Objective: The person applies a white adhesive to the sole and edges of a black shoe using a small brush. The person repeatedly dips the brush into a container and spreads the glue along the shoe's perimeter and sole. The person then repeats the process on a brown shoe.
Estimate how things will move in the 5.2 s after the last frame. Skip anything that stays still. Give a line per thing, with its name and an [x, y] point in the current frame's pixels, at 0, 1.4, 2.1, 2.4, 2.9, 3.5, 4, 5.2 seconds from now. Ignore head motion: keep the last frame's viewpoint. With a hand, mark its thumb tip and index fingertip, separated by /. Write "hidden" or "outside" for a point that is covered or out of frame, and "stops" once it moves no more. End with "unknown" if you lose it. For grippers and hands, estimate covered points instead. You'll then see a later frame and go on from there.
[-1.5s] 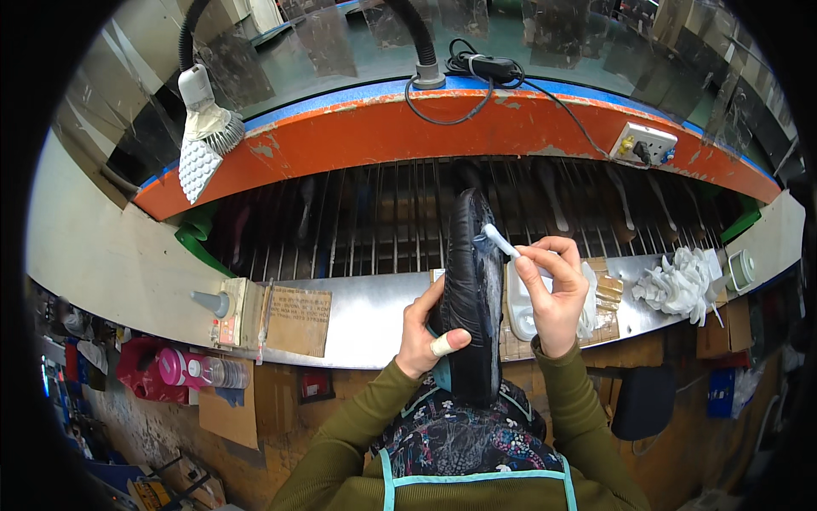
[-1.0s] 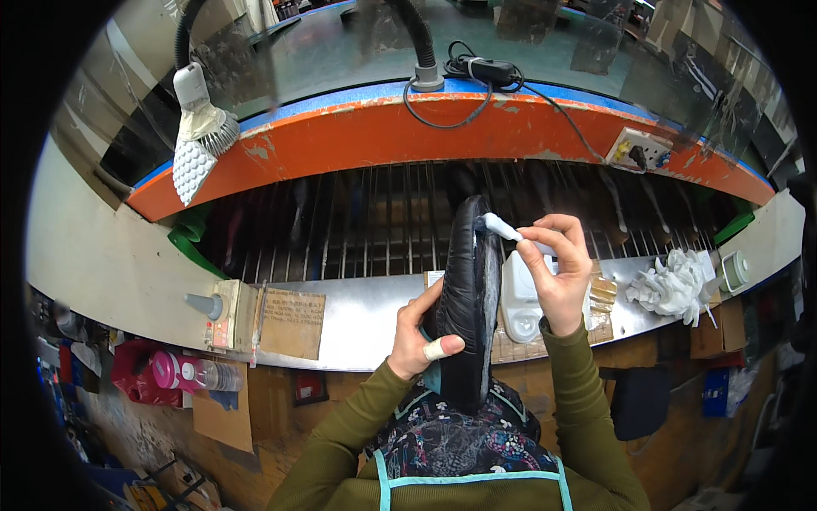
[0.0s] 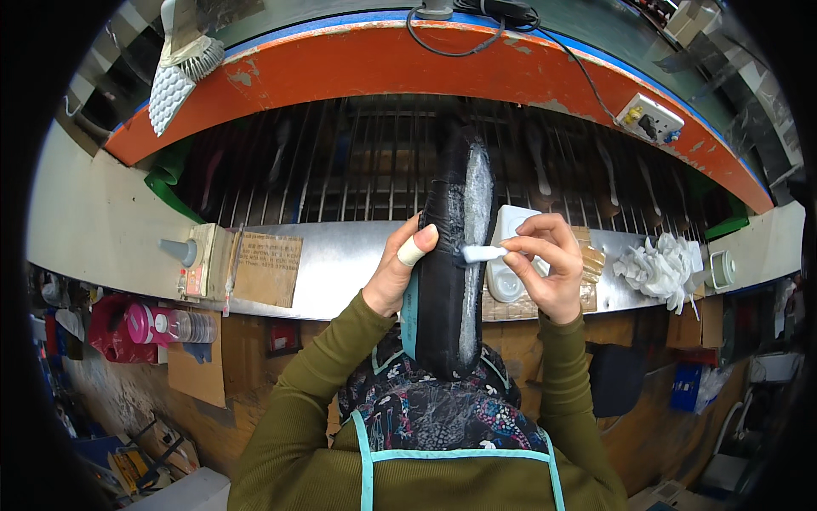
black shoe on a teal last: [452, 255] [426, 247] [416, 248] [419, 248] [435, 269] [446, 300] [473, 324] [427, 251]
small white glue brush: [485, 253] [464, 250] [468, 303] [471, 304] [476, 297] [480, 291] [470, 294] [514, 302]
left hand: [432, 226]/[457, 217] [414, 229]/[419, 204] [399, 215]/[410, 207] [402, 207]/[417, 210] [420, 213]/[448, 231] [453, 276]/[489, 293] [501, 294]/[509, 359] [390, 221]/[437, 236]
right hand: [506, 253]/[507, 240] [479, 261]/[477, 248] [480, 312]/[478, 300] [484, 312]/[482, 300] [488, 303]/[486, 291] [482, 290]/[476, 278] [478, 286]/[466, 275] [526, 303]/[524, 309]

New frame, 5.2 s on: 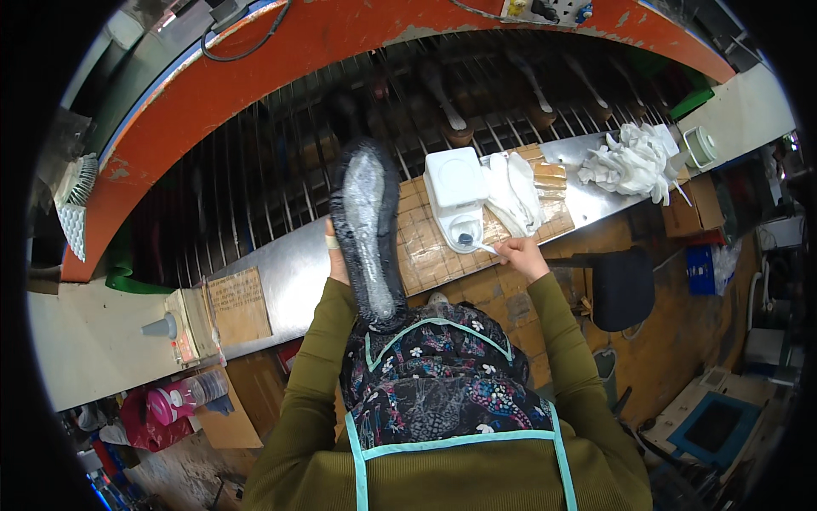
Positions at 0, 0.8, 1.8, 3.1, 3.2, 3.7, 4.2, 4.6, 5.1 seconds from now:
black shoe on a teal last: [369, 233] [411, 219] [316, 262] [399, 194] [403, 192] [400, 218] [394, 219] stops
small white glue brush: [483, 247] [434, 215] [480, 234] [497, 264] stops
thin white sole-shaped filler piece: hidden hidden hidden [472, 344] [447, 314] [398, 221] [390, 216] [376, 203] [374, 205]
left hand: [319, 219]/[375, 212] [354, 200]/[407, 188] [339, 263]/[339, 252] [333, 174]/[401, 159] [338, 177]/[409, 159] [331, 202]/[389, 161] [328, 211]/[386, 175] stops
right hand: [495, 244]/[496, 251] [466, 219]/[467, 205] [498, 231]/[499, 225] [485, 338]/[481, 337] [457, 291]/[451, 285] [385, 145]/[386, 137] [376, 141]/[388, 115] [421, 273]/[428, 262] [415, 277]/[430, 271]

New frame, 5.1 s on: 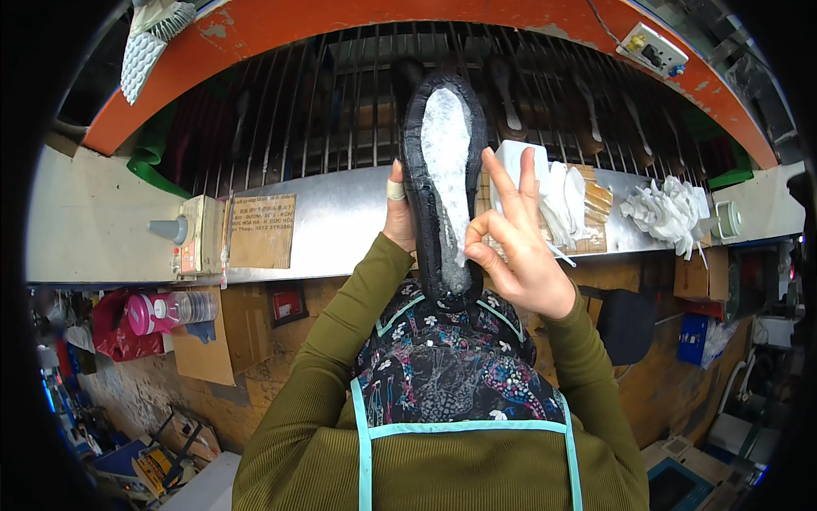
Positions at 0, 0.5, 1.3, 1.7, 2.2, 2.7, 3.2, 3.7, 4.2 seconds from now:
black shoe on a teal last: [444, 189] [445, 188] [444, 189] [453, 191] [455, 190] [422, 202] [403, 207] [458, 200] [474, 185]
small white glue brush: [557, 252] [557, 252] [557, 252] [557, 252] [557, 252] [557, 252] [540, 230] [588, 226] [776, 216]
thin white sole-shaped filler piece: [447, 166] [451, 161] [453, 164] [455, 161] [459, 161] [414, 179] [395, 181] [464, 181] [477, 169]
left hand: [390, 157]/[450, 146] [389, 155]/[453, 138] [388, 154]/[454, 147] [394, 155]/[460, 146] [398, 154]/[462, 148] [372, 174]/[440, 175] [354, 193]/[426, 193] [409, 168]/[456, 172] [415, 158]/[472, 157]
right hand: [465, 247]/[481, 246] [467, 246]/[449, 205] [476, 263]/[474, 246] [484, 229]/[494, 230] [471, 253]/[476, 251] [530, 247]/[537, 230] [536, 243]/[536, 241] [543, 240]/[541, 236] [538, 221]/[542, 206]

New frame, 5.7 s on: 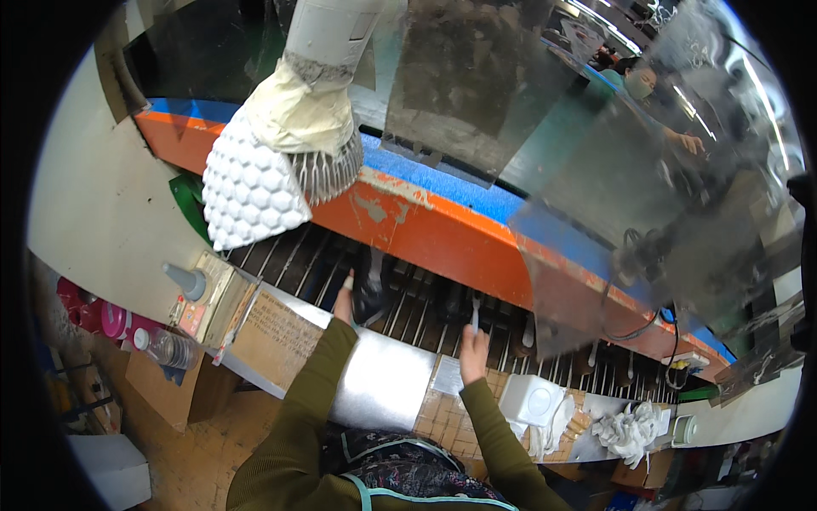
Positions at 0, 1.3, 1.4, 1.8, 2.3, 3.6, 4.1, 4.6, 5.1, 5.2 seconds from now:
black shoe on a teal last: [370, 284] [353, 250] stops
black shoe on a teal last: [453, 304] [421, 437] [420, 435] [444, 460] [492, 437] [540, 453] [530, 447] [510, 432] [493, 423] [491, 422]
small white glue brush: [475, 314] [544, 471] [540, 468] [541, 467] [573, 489] outside outside outside outside outside
thin white sole-shaped filler piece: [374, 268] [357, 242] stops
left hand: [349, 275]/[366, 273] [397, 435]/[441, 404] [398, 440]/[454, 404] [376, 487]/[497, 446] [485, 452]/[490, 412] [528, 473]/[542, 477] [529, 462]/[543, 472] [512, 435]/[525, 448] [493, 423]/[514, 432] [492, 423]/[512, 432]
right hand: [467, 328]/[465, 336] [524, 456]/[522, 452] [520, 453]/[523, 450] [519, 442]/[520, 441] [533, 452]/[533, 447] [605, 436]/[618, 431] [576, 457]/[583, 449] [548, 469]/[551, 458] [525, 485]/[529, 475] [529, 478]/[534, 468]

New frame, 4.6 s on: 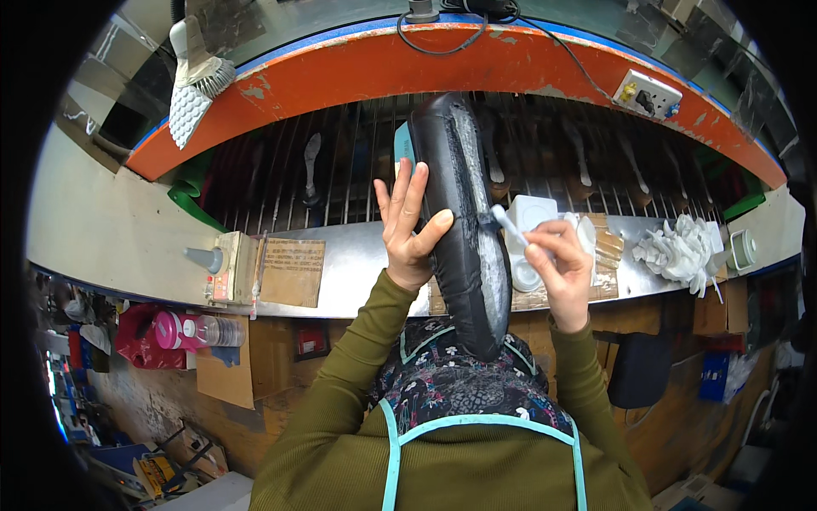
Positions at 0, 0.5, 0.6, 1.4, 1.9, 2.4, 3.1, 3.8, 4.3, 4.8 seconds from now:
black shoe on a teal last: [462, 224] [451, 227] [449, 227] [432, 227] [431, 232] [437, 224] [471, 232] [479, 244] [441, 266] [346, 270]
small white glue brush: [509, 226] [496, 263] [494, 251] [489, 273] [473, 245] [489, 252] [521, 256] [489, 209] [534, 246] [538, 277]
left hand: [457, 221]/[455, 213] [450, 228]/[451, 212] [449, 227]/[450, 212] [424, 222]/[414, 187] [423, 232]/[416, 190] [421, 222]/[415, 176] [474, 248]/[447, 184] [494, 311]/[500, 252] [438, 328]/[454, 282] [276, 255]/[374, 215]
right hand: [526, 253]/[522, 237] [516, 288]/[515, 274] [515, 276]/[515, 261] [507, 289]/[503, 276] [496, 270]/[493, 256] [511, 269]/[508, 255] [536, 269]/[534, 255] [498, 217]/[493, 203] [543, 262]/[536, 259] [550, 285]/[553, 285]

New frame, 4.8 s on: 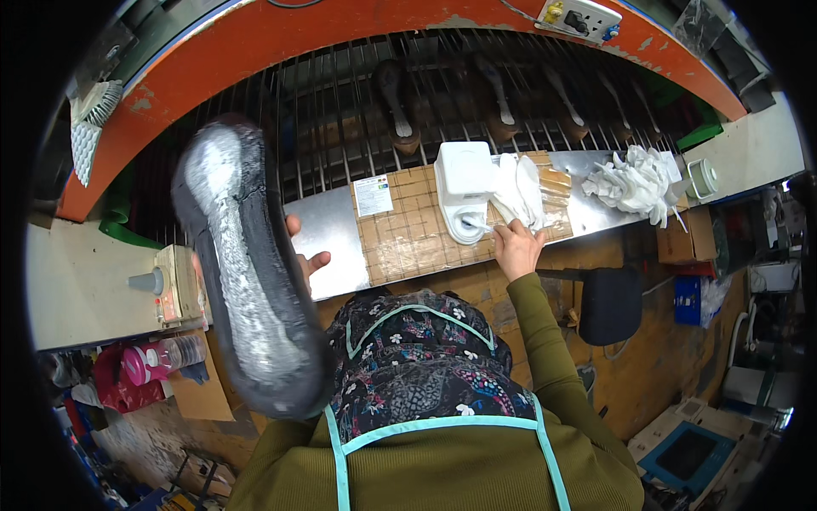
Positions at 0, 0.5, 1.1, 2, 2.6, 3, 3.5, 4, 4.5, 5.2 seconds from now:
black shoe on a teal last: [251, 266] [361, 239] [419, 208] [378, 199] [361, 198] [346, 199] [333, 208] [321, 203] [318, 183] [311, 178]
small white glue brush: [481, 226] [477, 221] [455, 162] [403, 113] [404, 152] [396, 184] [383, 188] [378, 198] [376, 175] [397, 219]
left hand: [183, 268]/[265, 199] [306, 215]/[348, 207] [405, 236]/[402, 179] [364, 224]/[363, 171] [327, 198]/[351, 168] [307, 197]/[330, 169] [289, 205]/[313, 176] [292, 204]/[295, 180] [293, 184]/[294, 160] [281, 174]/[283, 152]
right hand: [496, 234]/[498, 233] [492, 231]/[491, 229] [484, 189]/[484, 170] [437, 125]/[436, 106] [436, 158]/[434, 139] [434, 188]/[429, 172] [415, 205]/[410, 192] [409, 214]/[406, 200] [404, 184]/[405, 169] [423, 227]/[419, 214]

